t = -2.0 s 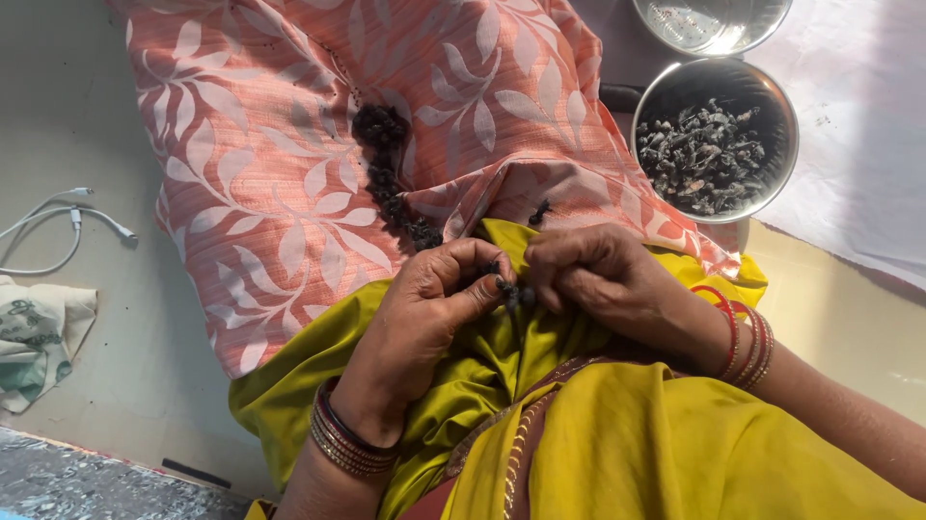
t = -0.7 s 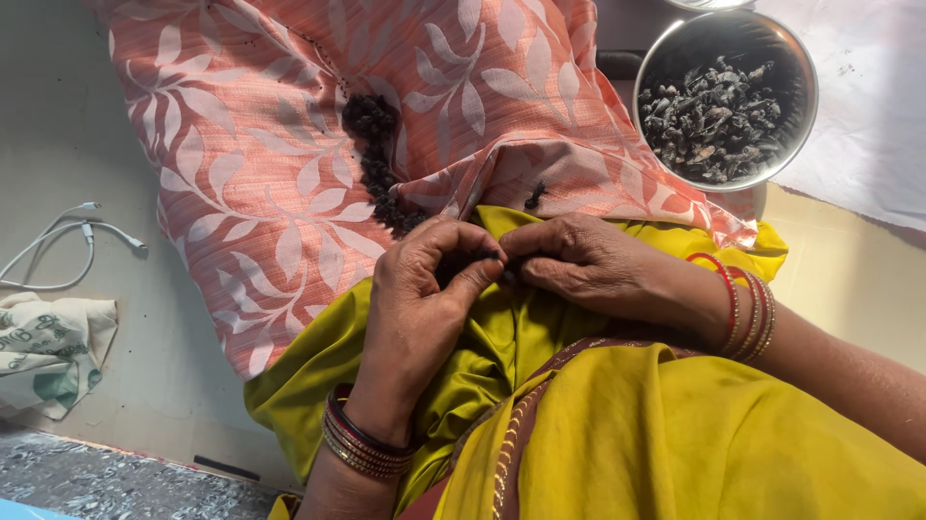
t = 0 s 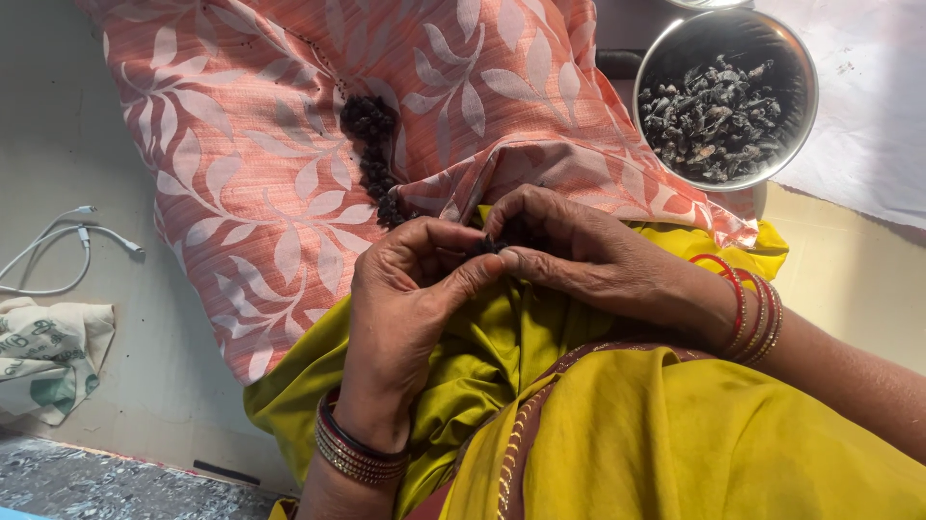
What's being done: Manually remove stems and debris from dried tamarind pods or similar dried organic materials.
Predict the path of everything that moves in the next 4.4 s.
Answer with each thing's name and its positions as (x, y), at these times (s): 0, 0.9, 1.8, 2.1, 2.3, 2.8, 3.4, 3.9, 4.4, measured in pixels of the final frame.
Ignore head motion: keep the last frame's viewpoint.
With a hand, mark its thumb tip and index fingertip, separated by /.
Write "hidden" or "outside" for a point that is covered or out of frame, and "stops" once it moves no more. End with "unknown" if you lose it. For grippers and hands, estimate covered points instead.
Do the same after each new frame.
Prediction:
handful of dark dried pods: (489, 246) (496, 250) (501, 244) (493, 245) (484, 245) (469, 263) (462, 260) (488, 247) (491, 247)
left hand: (498, 262)/(488, 242) (494, 272)/(492, 239) (494, 260)/(493, 243) (487, 248)/(475, 237) (476, 244)/(468, 239) (468, 236)/(457, 232) (461, 234)/(452, 226) (487, 242)/(477, 228) (486, 245)/(479, 234)
right hand: (508, 267)/(491, 246) (519, 244)/(509, 249) (515, 251)/(496, 243) (519, 256)/(496, 243) (522, 274)/(503, 259) (520, 254)/(502, 260) (516, 232)/(497, 250) (501, 266)/(467, 229) (499, 258)/(482, 260)

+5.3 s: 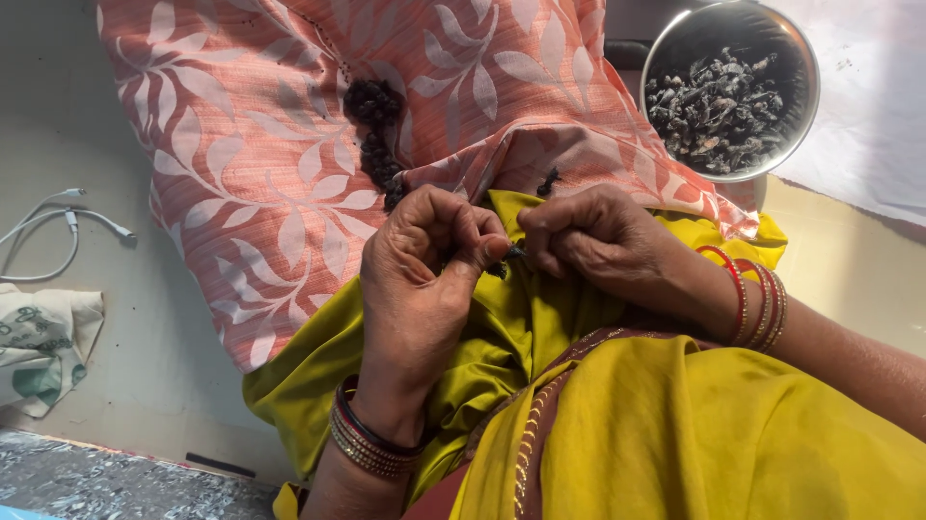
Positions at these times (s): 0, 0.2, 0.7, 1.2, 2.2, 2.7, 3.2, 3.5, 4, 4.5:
handful of dark dried pods: (505, 257) (498, 239) (495, 239) (506, 250) (493, 245) (498, 242) (497, 244) (495, 240) (487, 256) (490, 248)
left hand: (497, 239)/(474, 234) (515, 246)/(487, 203) (500, 264)/(497, 221) (498, 254)/(495, 243) (499, 250)/(475, 216) (509, 249)/(488, 222) (508, 254)/(488, 238) (509, 245)/(493, 227) (524, 258)/(509, 243) (510, 253)/(498, 233)
right hand: (558, 243)/(521, 232) (532, 211)/(502, 212) (532, 225)/(510, 221) (531, 247)/(518, 244) (522, 229)/(499, 236) (517, 256)/(491, 247) (522, 239)/(510, 242) (541, 239)/(524, 226) (538, 250)/(518, 234) (537, 252)/(522, 225)

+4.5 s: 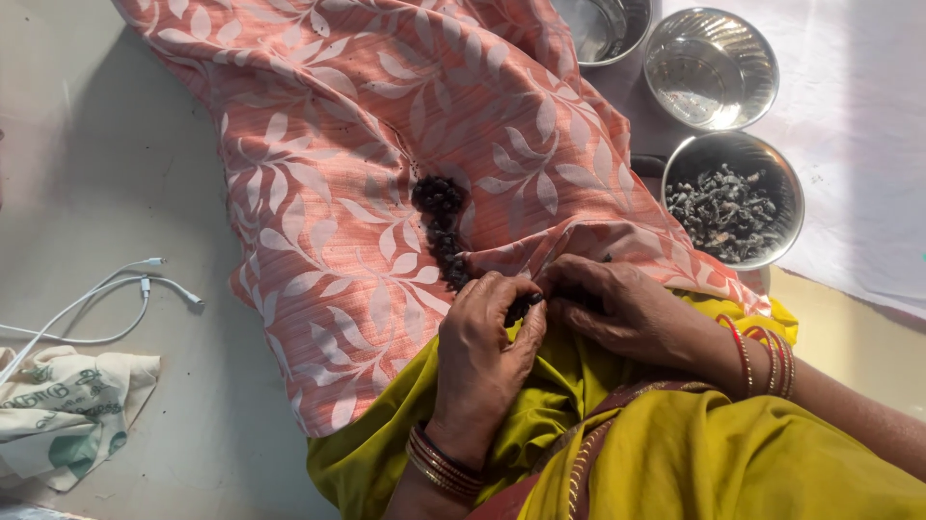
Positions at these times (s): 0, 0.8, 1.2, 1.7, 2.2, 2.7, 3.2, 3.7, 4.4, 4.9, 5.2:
handful of dark dried pods: (522, 305) (513, 300) (515, 302) (512, 310) (511, 307) (516, 309) (522, 304) (506, 307) (524, 322) (483, 313) (470, 323)
left hand: (542, 308)/(532, 291) (533, 296)/(522, 292) (537, 302)/(532, 292) (543, 310)/(539, 307) (543, 310)/(539, 302) (537, 318)/(519, 292) (540, 320)/(525, 310) (513, 309)/(509, 284) (507, 330)/(533, 294) (497, 315)/(487, 301) (486, 331)/(480, 317)
right hand: (561, 310)/(548, 287) (548, 317)/(534, 319) (548, 318)/(519, 318) (557, 323)/(524, 322) (560, 319)/(539, 334) (546, 312)/(534, 305) (543, 311)/(522, 293) (547, 307)/(524, 301) (547, 340)/(529, 328) (727, 176)/(706, 171) (757, 175)/(748, 179)

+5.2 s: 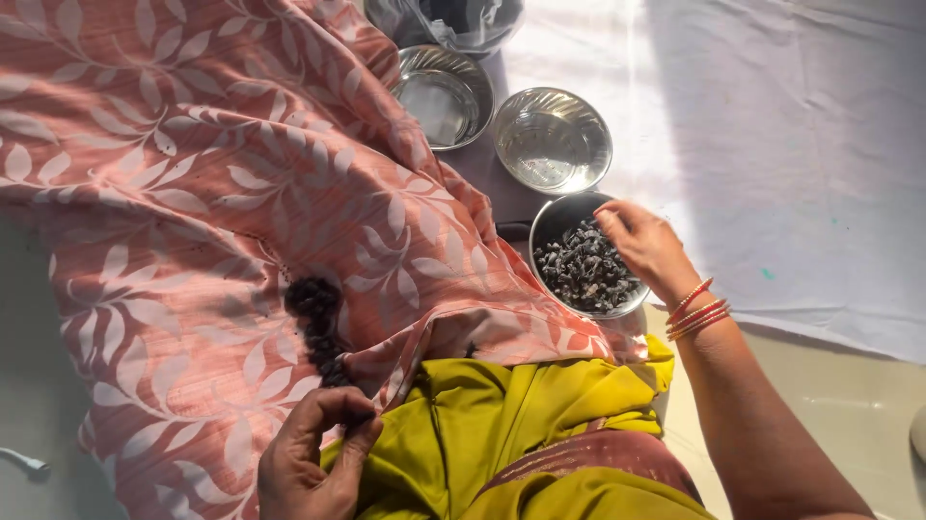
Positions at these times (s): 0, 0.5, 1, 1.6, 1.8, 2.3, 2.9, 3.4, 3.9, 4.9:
handful of dark dried pods: (354, 419) (363, 408) (339, 416) (366, 411) (373, 425) (395, 407) (388, 398) (392, 421) (394, 420) (379, 415)
left hand: (374, 423)/(365, 411) (387, 410)/(378, 399) (366, 419)/(341, 399) (380, 416)/(344, 402) (375, 398)/(354, 391) (417, 424)/(397, 402) (396, 400)/(401, 395) (401, 422)/(390, 417) (399, 420)/(392, 415) (396, 414)/(391, 417)
right hand: (613, 212)/(608, 214) (483, 358)/(453, 347) (530, 259)/(519, 230) (416, 382)/(388, 365) (383, 440)/(349, 411) (419, 390)/(408, 381) (411, 409)/(392, 392) (419, 427)/(401, 404) (433, 430)/(415, 420) (437, 404)/(426, 402)

